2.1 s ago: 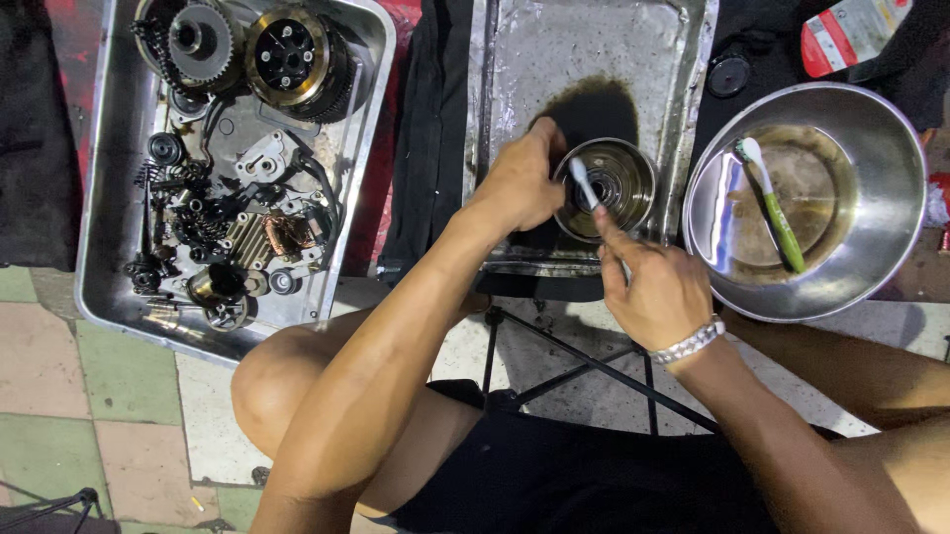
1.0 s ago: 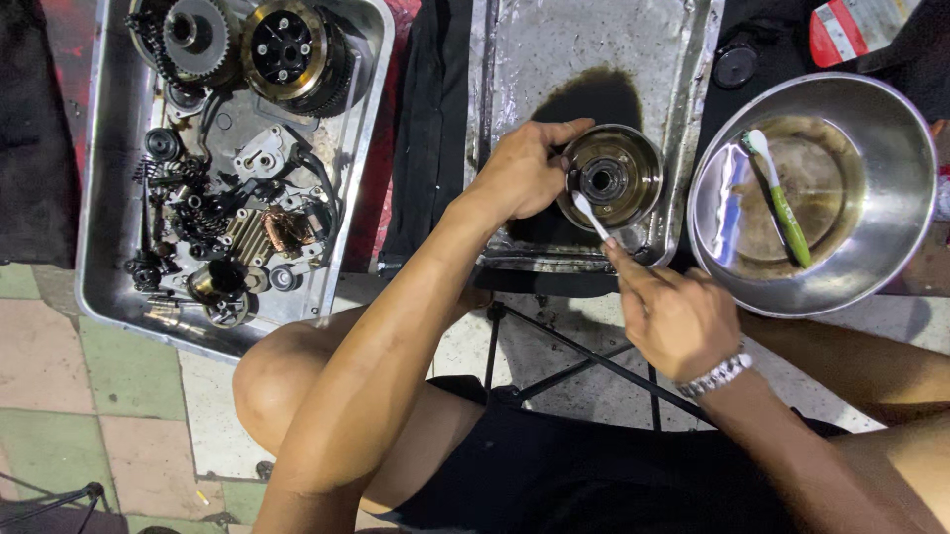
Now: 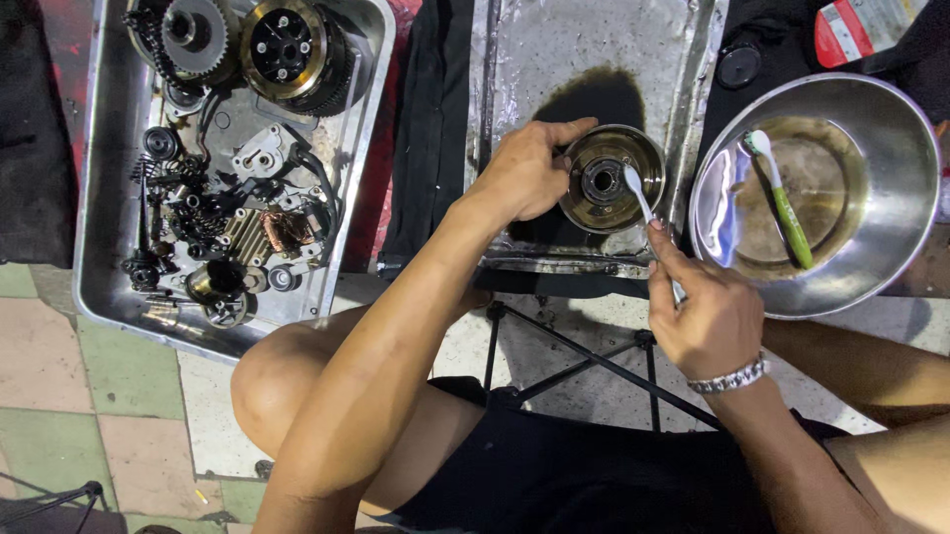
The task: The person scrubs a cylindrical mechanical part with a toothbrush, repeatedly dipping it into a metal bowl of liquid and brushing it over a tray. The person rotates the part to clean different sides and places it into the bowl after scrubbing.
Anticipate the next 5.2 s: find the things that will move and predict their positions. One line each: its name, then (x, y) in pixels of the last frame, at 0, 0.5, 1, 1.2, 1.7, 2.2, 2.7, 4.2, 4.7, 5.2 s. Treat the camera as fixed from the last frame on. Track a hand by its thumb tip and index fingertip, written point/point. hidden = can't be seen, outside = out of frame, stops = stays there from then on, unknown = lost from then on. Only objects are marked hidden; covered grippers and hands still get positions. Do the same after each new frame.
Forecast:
grey-white toothbrush: (652, 221) (634, 208) (636, 236) (633, 208) (642, 219) (644, 232) (645, 232) (642, 213) (638, 226) (621, 212)
right hand: (655, 264)/(654, 229) (643, 247)/(636, 213) (643, 280)/(638, 246) (640, 249)/(633, 212) (647, 258)/(640, 222) (649, 275)/(646, 240) (652, 272)/(645, 237) (645, 262)/(640, 221) (644, 273)/(641, 231) (622, 257)/(615, 213)

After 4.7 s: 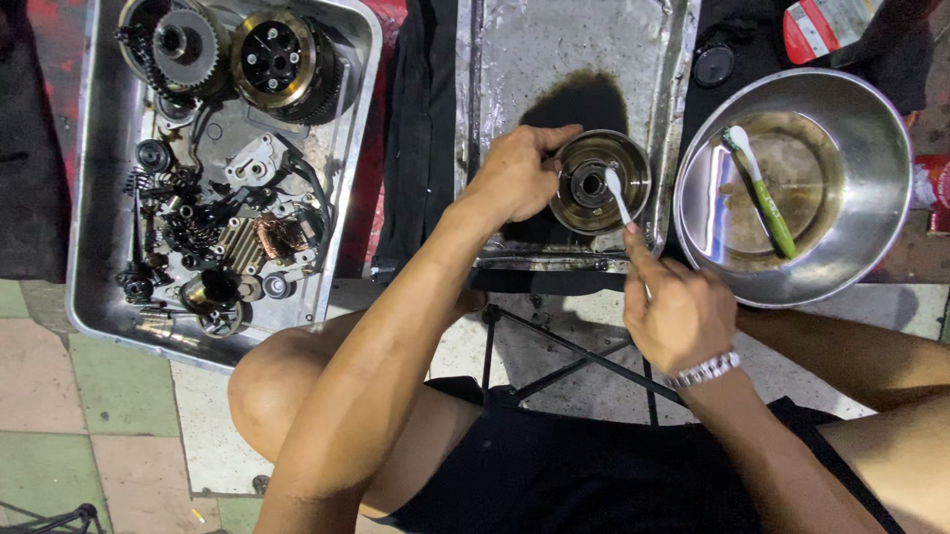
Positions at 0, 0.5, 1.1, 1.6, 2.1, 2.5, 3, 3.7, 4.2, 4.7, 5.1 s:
cylindrical metal clutch drum: (598, 182) (599, 179) (596, 181) (602, 186) (621, 202) (625, 206) (631, 214) (630, 221) (624, 214) (623, 211) (600, 192)
grey-white toothbrush: (628, 224) (609, 210) (618, 214) (618, 225) (632, 221) (638, 236) (624, 248) (638, 237) (629, 232) (618, 241) (631, 239)
left hand: (557, 164)/(579, 125) (550, 168)/(574, 127) (552, 166)/(576, 126) (558, 172)/(589, 129) (597, 189)/(632, 158) (598, 198)/(634, 166) (605, 207)/(639, 175) (614, 205)/(644, 172) (601, 203)/(635, 170) (593, 205)/(634, 173) (585, 177)/(573, 160)
right hand: (636, 270)/(631, 228) (612, 254)/(604, 211) (622, 260)/(614, 217) (631, 259)/(618, 227) (641, 242)/(627, 232) (636, 248)/(638, 232) (625, 259)/(622, 241) (647, 245)/(638, 236) (635, 218)/(621, 223) (618, 250)/(616, 229) (642, 266)/(634, 237)

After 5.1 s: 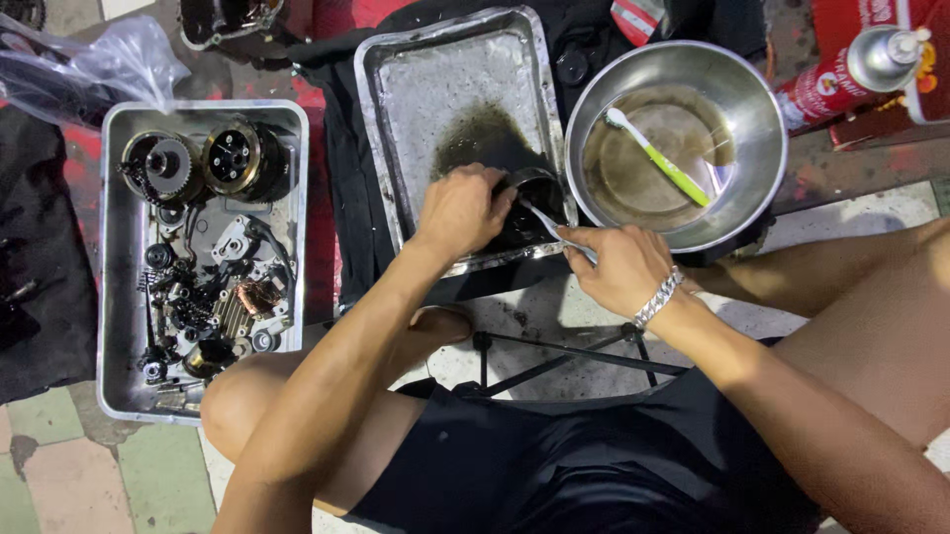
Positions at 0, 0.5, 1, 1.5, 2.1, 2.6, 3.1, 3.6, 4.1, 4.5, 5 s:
cylindrical metal clutch drum: (527, 205) (454, 128) (464, 175) (481, 178) (439, 140) (438, 132) (443, 137) (432, 138) (555, 132) (613, 166) (627, 188)
grey-white toothbrush: (558, 233) (555, 221) (551, 217) (558, 214) (562, 205) (558, 206) (553, 209) (541, 218) (648, 208) (673, 205) (719, 173)
left hand: (508, 195)/(498, 186) (453, 165)/(450, 150) (472, 216)/(475, 203) (484, 175)/(459, 159) (375, 134)/(382, 146) (368, 125)/(378, 137) (394, 131)/(384, 127) (420, 116)/(388, 112) (553, 108)/(516, 105) (612, 155)/(593, 140) (618, 188)/(611, 163)
right hand: (573, 252)/(563, 231) (567, 243)/(561, 225) (566, 241)/(560, 222) (567, 235)/(563, 215) (576, 229)/(572, 209) (572, 229)/(564, 210) (566, 230)/(559, 210) (559, 242)/(550, 221) (660, 233)/(656, 203) (685, 228)/(687, 202) (733, 197)/(722, 196)

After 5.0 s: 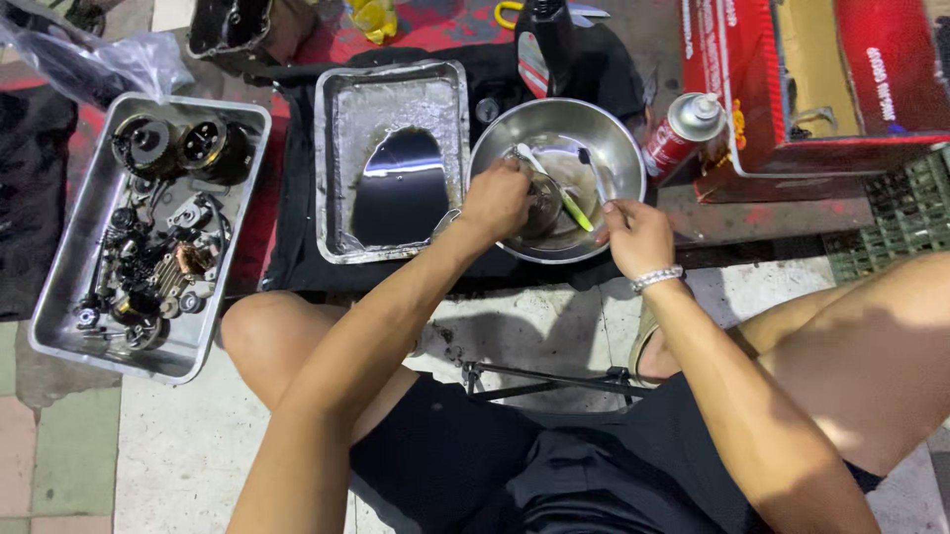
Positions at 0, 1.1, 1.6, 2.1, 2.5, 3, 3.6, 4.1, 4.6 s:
cylindrical metal clutch drum: (534, 202) (521, 196) (532, 199) (535, 184) stops
grey-white toothbrush: (600, 190) (402, 193) stops
green-handled toothbrush: (561, 193) (548, 183) (561, 187) (581, 182) (559, 201) (556, 209) stops
left hand: (527, 201)/(521, 181) (516, 191)/(499, 165) (524, 201)/(512, 186) (529, 186)/(526, 161) (528, 182)/(525, 158) (531, 182)/(529, 157) stops
right hand: (607, 205)/(604, 209) (570, 207)/(569, 190) (573, 207)/(584, 195) (581, 207)/(582, 173) (572, 217)/(563, 193) (567, 225)/(561, 203) (548, 236)/(553, 209) (549, 230)/(555, 209) (561, 238)/(555, 215)

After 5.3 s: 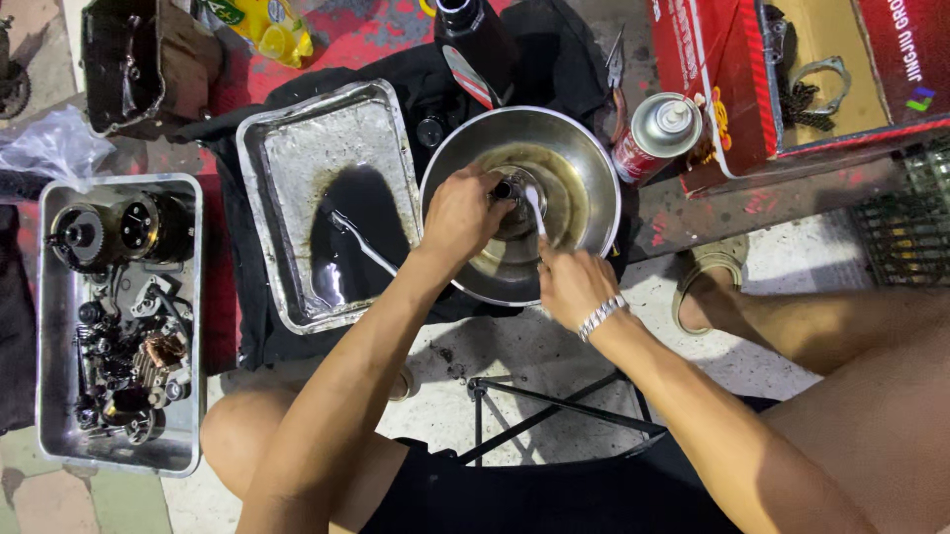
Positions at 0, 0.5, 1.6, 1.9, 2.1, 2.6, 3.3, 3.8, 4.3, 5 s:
cylindrical metal clutch drum: (515, 202) (512, 198) (512, 196) (517, 204) (514, 200) (516, 197) (512, 211) (495, 217) stops
green-handled toothbrush: (542, 234) (536, 211) (538, 216) (540, 247) (537, 230) (530, 206) (552, 207) (533, 208) (521, 221) (519, 226)
left hand: (509, 207)/(500, 181) (512, 204)/(503, 177) (516, 199)/(501, 174) (509, 208)/(510, 181) (507, 202)/(507, 175) (510, 200)/(510, 168) (495, 212)/(508, 182) stops
right hand: (546, 266)/(540, 236) (542, 257)/(543, 234) (538, 257)/(540, 225) (540, 284)/(538, 250) (535, 261)/(537, 230) (528, 248)/(530, 230) (552, 245)/(549, 213) (547, 228)/(536, 208) (535, 249)/(524, 228) (525, 266)/(522, 253)

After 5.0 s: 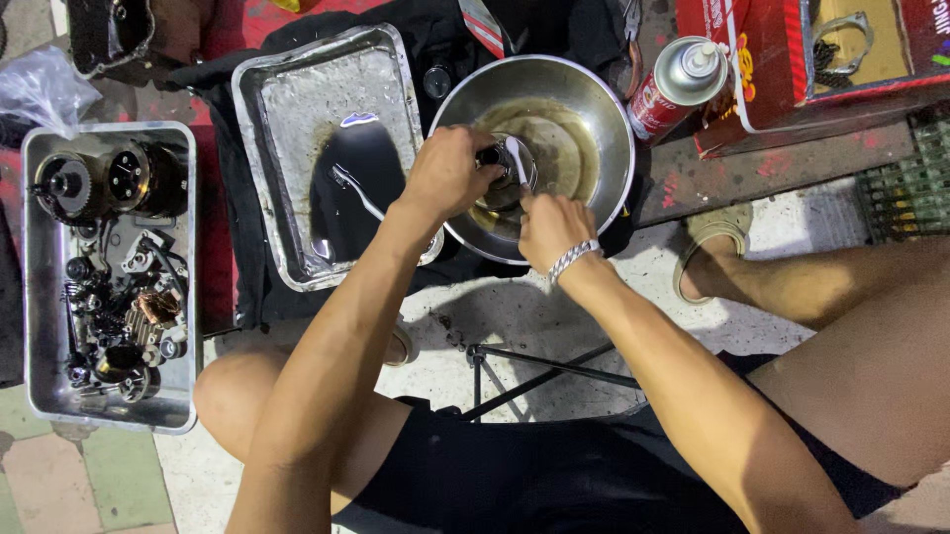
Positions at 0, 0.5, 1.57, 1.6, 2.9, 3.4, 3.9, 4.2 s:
green-handled toothbrush: (527, 187) (522, 220) (573, 193) (580, 180) (530, 172) (544, 193) (536, 189) (533, 184)
right hand: (532, 229)/(530, 216) (520, 255)/(528, 225) (580, 213)/(566, 187) (586, 208)/(572, 181) (543, 211)/(536, 192) (556, 229)/(546, 202) (541, 232)/(541, 207) (536, 222)/(533, 192)

